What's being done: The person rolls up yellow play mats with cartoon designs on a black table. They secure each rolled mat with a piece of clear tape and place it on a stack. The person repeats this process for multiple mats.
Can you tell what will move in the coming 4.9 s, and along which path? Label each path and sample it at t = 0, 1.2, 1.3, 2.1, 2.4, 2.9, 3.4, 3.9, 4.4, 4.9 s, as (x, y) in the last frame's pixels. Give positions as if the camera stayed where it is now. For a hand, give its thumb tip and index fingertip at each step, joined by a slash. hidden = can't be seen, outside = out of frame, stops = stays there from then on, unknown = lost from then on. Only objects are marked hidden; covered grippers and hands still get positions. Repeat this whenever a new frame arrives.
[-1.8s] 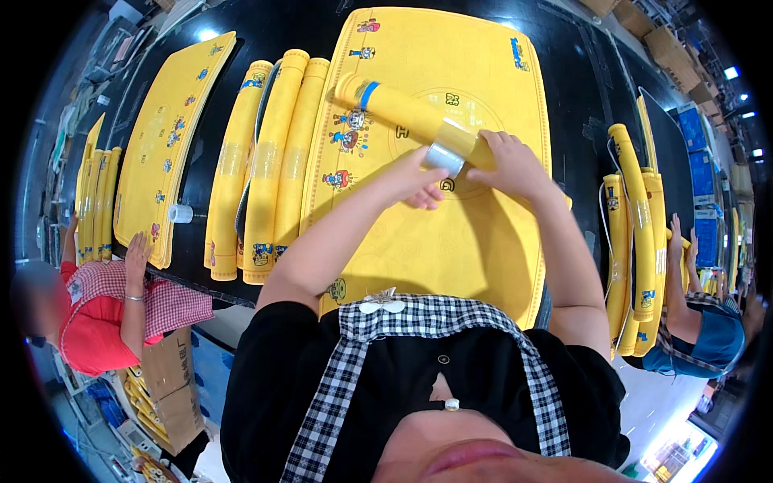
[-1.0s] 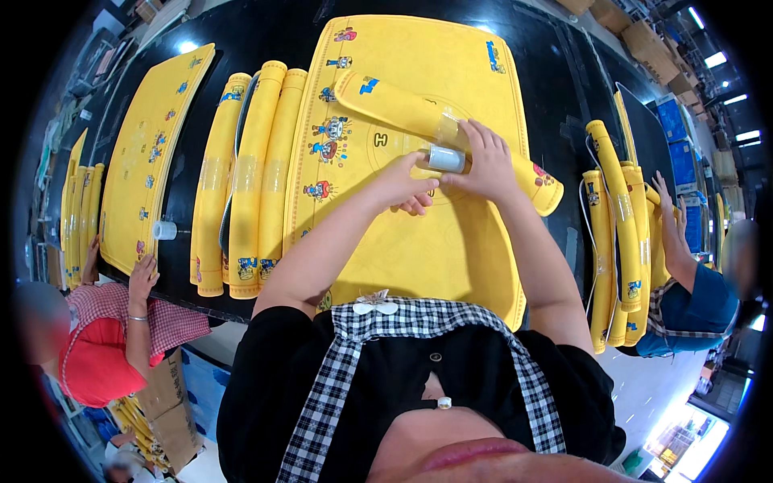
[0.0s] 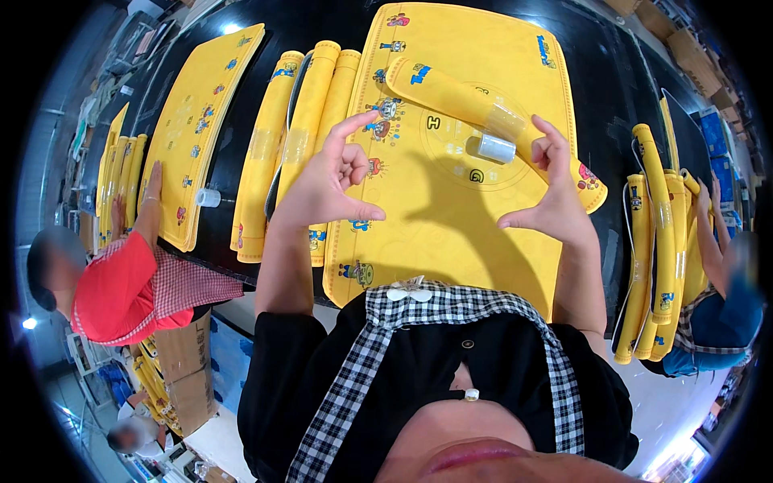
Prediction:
rolled yellow play mat: (502, 122) (502, 122) (502, 122) (502, 122) (502, 122) (512, 121) (513, 124) (469, 189) (475, 153) (479, 157)
roll of clear tape: (496, 149) (496, 149) (496, 149) (496, 149) (496, 149) (506, 146) (502, 154) (456, 213) (470, 181) (478, 296)
left hand: (382, 224)/(368, 115) (370, 217)/(363, 107) (372, 215)/(365, 106) (380, 208)/(374, 111) (454, 183)/(437, 150) (502, 146)/(486, 145) (502, 150)/(503, 156) (450, 219)/(453, 221) (470, 184)/(474, 180) (472, 271)/(485, 256)
right hand: (495, 227)/(530, 121) (498, 225)/(532, 115) (498, 223)/(532, 115) (508, 216)/(539, 112) (527, 156)/(546, 122) (526, 145)/(544, 122) (534, 154)/(541, 122) (499, 214)/(516, 182) (469, 163)/(492, 147) (464, 170)/(494, 143)

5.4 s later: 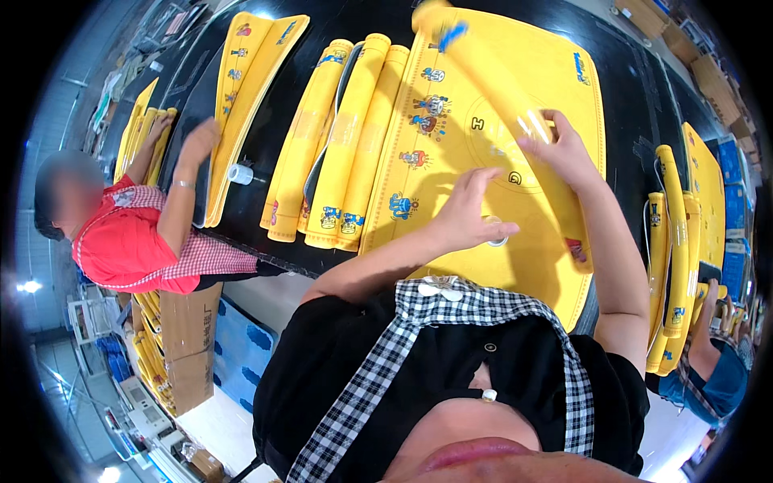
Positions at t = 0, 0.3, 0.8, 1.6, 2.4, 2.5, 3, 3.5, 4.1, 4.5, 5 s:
rolled yellow play mat: (531, 128) (415, 88) (315, 111) stops
roll of clear tape: (496, 235) (496, 235) (499, 207) (622, 265) stops
yellow play mat with black backing: (489, 145) (489, 145) (489, 145) (503, 160) (508, 164) (510, 166) (514, 164) (486, 18) (423, 148) (429, 141) (489, 141)
left hand: (515, 231)/(499, 178) (431, 168)/(410, 132) (309, 159)/(288, 136) (379, 233)/(364, 211) (377, 221)/(385, 213) (379, 222)/(388, 213) (425, 149)/(404, 137) (564, 183)/(566, 170) (322, 187)/(336, 170) (324, 149)/(330, 118) (410, 110)/(392, 82)
right hand: (520, 139)/(535, 117) (480, 207)/(478, 137) (491, 217)/(501, 190) (574, 264)/(593, 253) (586, 251)/(579, 246) (598, 247)/(591, 238) (655, 219)/(639, 204) (531, 24)/(492, 41) (518, 153)/(519, 173) (504, 94)/(509, 86) (578, 125)/(605, 123)

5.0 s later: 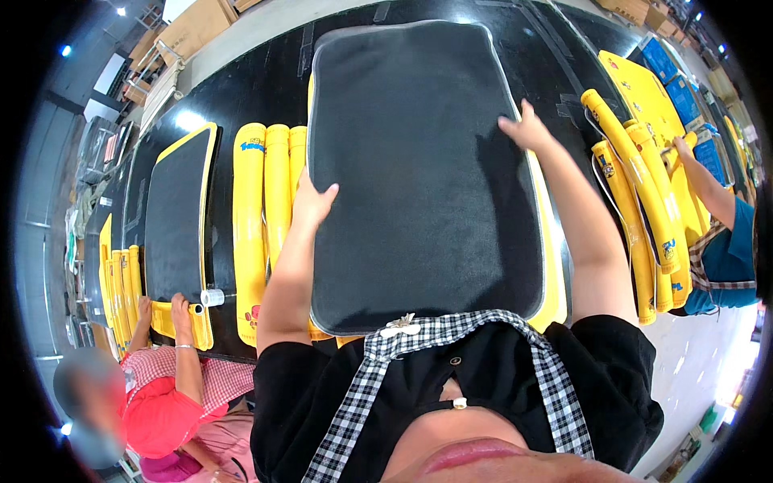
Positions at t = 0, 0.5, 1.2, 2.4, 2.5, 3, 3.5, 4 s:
yellow play mat with black backing: (420, 175) (426, 180) (429, 183) (449, 169) (444, 163) (448, 164) (437, 185) (436, 173)
left hand: (333, 184)/(307, 163) (329, 245)/(311, 227) (335, 212)/(313, 199) (419, 276)/(428, 259) (414, 276)/(422, 260) (416, 266)/(426, 256) (429, 280)/(433, 267) (412, 255)/(399, 255)
right hand: (497, 121)/(524, 103) (516, 183)/(533, 179) (522, 160)/(540, 160) (447, 272)/(450, 263) (442, 276)/(446, 265) (445, 269)/(446, 260) (457, 274)/(457, 263) (453, 249)/(472, 244)

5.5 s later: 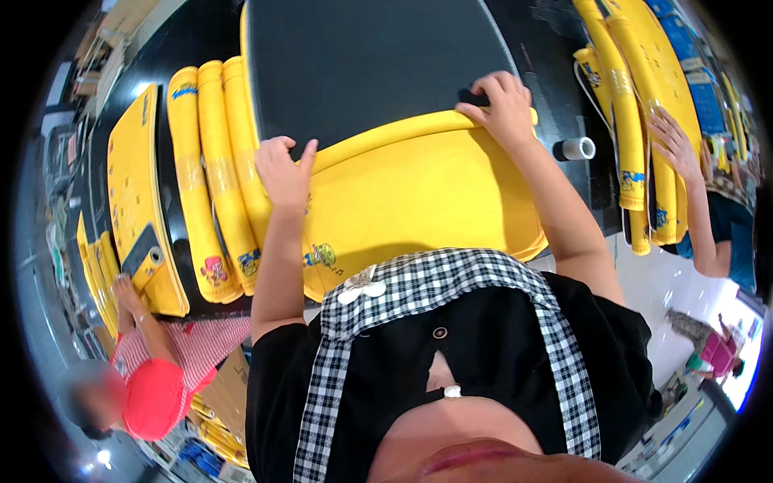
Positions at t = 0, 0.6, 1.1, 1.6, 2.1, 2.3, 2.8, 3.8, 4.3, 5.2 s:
roll of clear tape: (577, 149) (577, 149) (577, 149) (577, 149) (577, 149) (577, 149) (577, 149) (577, 149) (577, 149) (564, 127)
yellow play mat with black backing: (380, 78) (381, 54) (380, 42) (373, 36) (370, 56) (384, 110) (390, 93) (393, 44) (407, 128) (454, 200)
left hand: (313, 144)/(300, 152) (318, 118)/(305, 105) (344, 101)/(328, 80) (371, 81)/(351, 55) (392, 118)/(367, 89) (374, 191)/(354, 164) (304, 159)/(275, 152) (385, 77)/(368, 38) (382, 168)/(366, 132) (435, 204)/(420, 170)
right hand: (462, 100)/(480, 93) (438, 69)/(455, 65) (419, 54)/(436, 52) (397, 32)/(418, 29) (425, 104)/(424, 74) (444, 171)/(449, 139) (513, 103)/(542, 90) (398, 42)/(412, 17) (431, 161)/(434, 123) (548, 138)/(555, 111)

